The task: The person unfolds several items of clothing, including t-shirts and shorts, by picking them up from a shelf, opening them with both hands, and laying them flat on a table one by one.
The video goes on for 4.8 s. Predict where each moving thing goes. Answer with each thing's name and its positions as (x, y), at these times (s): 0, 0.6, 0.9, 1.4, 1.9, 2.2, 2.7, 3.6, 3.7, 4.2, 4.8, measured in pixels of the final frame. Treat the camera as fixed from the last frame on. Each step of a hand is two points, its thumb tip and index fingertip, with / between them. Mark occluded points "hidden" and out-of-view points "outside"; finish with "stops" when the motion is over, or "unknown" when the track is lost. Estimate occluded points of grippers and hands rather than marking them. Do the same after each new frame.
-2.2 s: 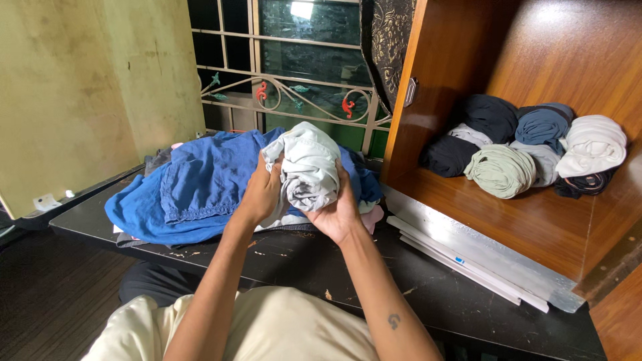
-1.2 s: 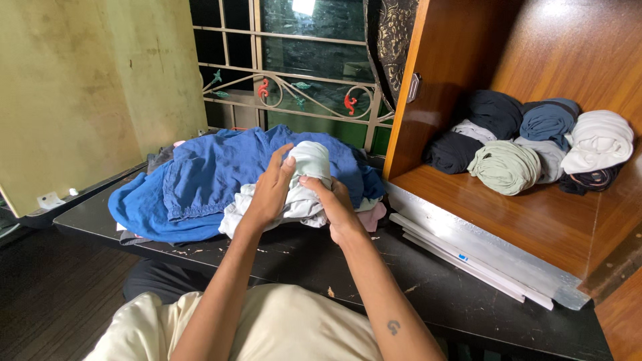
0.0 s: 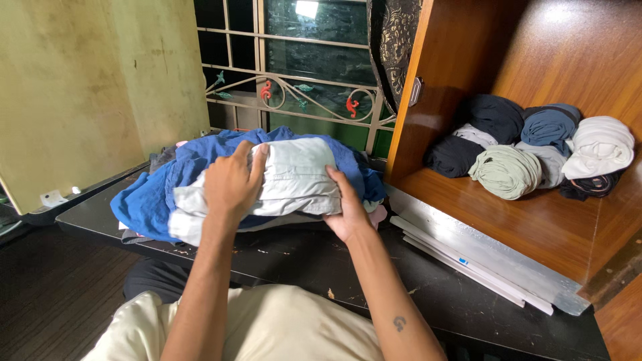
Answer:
light grey shorts: (281, 183) (245, 202) (240, 205) (236, 205) (255, 206) (252, 208) (252, 205) (265, 199) (270, 193) (293, 154) (282, 114)
left hand: (263, 145)/(253, 157) (308, 170)/(301, 150) (279, 160)/(283, 159) (286, 168)/(279, 163) (304, 187)/(317, 162) (314, 181)/(311, 166) (306, 167)/(299, 158) (268, 156)/(262, 155) (259, 147)/(251, 144) (218, 77)/(197, 78) outside
right hand: (332, 169)/(319, 171) (314, 181)/(325, 177) (328, 179)/(317, 177) (329, 171)/(316, 174) (329, 178)/(355, 165) (321, 184)/(338, 170) (315, 179)/(340, 156) (331, 172)/(339, 171) (339, 168)/(345, 167) (397, 88)/(397, 90) outside

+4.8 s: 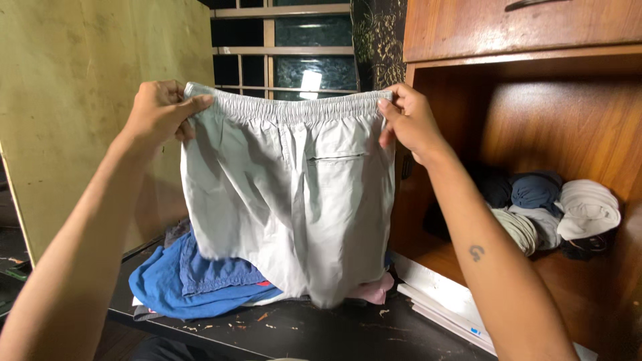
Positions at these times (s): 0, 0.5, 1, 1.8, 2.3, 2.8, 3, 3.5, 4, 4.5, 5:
light grey shorts: (293, 191) (290, 211) (281, 131) (281, 224) (274, 233) stops
pale green garment: (516, 231) (516, 231) (516, 231) (516, 231) (516, 231) (516, 231) (490, 221) (493, 202) (409, 198) (327, 235) (318, 225)
left hand: (206, 101)/(196, 104) (210, 95)/(211, 107) (217, 87)/(210, 76) (219, 280)/(220, 266) (242, 281)/(229, 268) (319, 283)/(313, 249) (317, 287)/(311, 248) (316, 283)/(311, 246) (322, 235)/(299, 183) (325, 269)/(310, 210) (313, 245)/(291, 204)
right hand: (381, 101)/(381, 102) (370, 104)/(369, 110) (349, 104)/(353, 97) (356, 259)/(346, 241) (359, 263)/(351, 258) (451, 225)/(467, 201) (480, 244)/(518, 210) (490, 222)/(524, 198) (392, 214)/(406, 170) (333, 260)/(325, 215) (323, 293)/(327, 251)

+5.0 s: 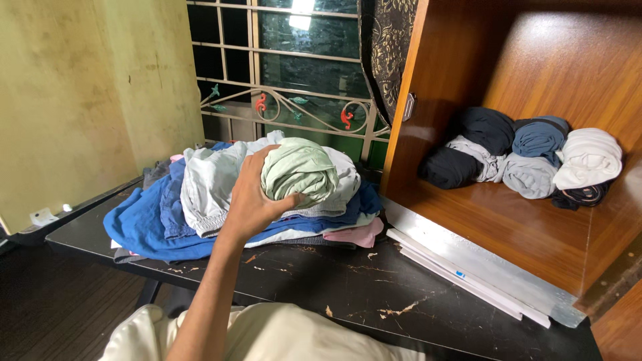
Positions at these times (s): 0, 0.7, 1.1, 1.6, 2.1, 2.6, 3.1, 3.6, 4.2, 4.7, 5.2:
pale green garment: (299, 172) (297, 173) (293, 174) (304, 176) (326, 199) (315, 205) (320, 215) (317, 193) (316, 199) (318, 196) (300, 198)
left hand: (299, 195)/(276, 147) (297, 195)/(275, 148) (295, 196)/(271, 147) (308, 199)/(281, 151) (319, 241)/(313, 176) (247, 201)/(262, 172) (329, 248)/(327, 176) (332, 216)/(314, 162) (290, 208)/(280, 166) (291, 214)/(284, 170) (262, 213)/(253, 164)
right hand: (307, 250)/(314, 204) (299, 295)/(318, 272) (287, 312)/(318, 299) (347, 174)/(328, 179) (355, 180)/(325, 189) (340, 197)/(355, 190) (323, 206)/(333, 194) (338, 191)/(316, 194) (351, 184)/(344, 186) (349, 179)/(338, 184) (338, 192)/(328, 193)

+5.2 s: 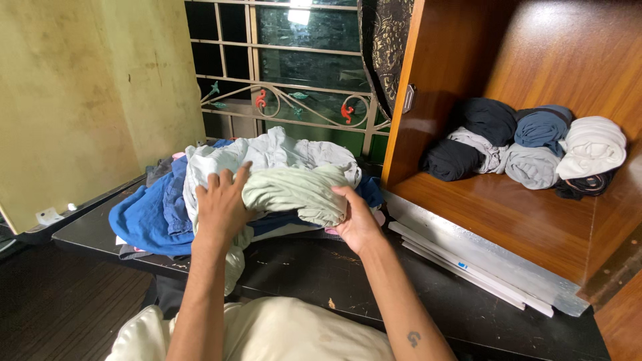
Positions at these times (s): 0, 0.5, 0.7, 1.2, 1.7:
pale green garment: (294, 195) (305, 205) (307, 205) (292, 205) (290, 211)
left hand: (259, 211)/(248, 162) (306, 236)/(280, 145) (320, 248)/(318, 171) (321, 213)/(296, 155) (327, 212)/(296, 157)
right hand: (334, 188)/(325, 189) (322, 195)/(330, 191) (312, 201)/(316, 192) (331, 193)/(319, 185) (330, 188)/(309, 189)

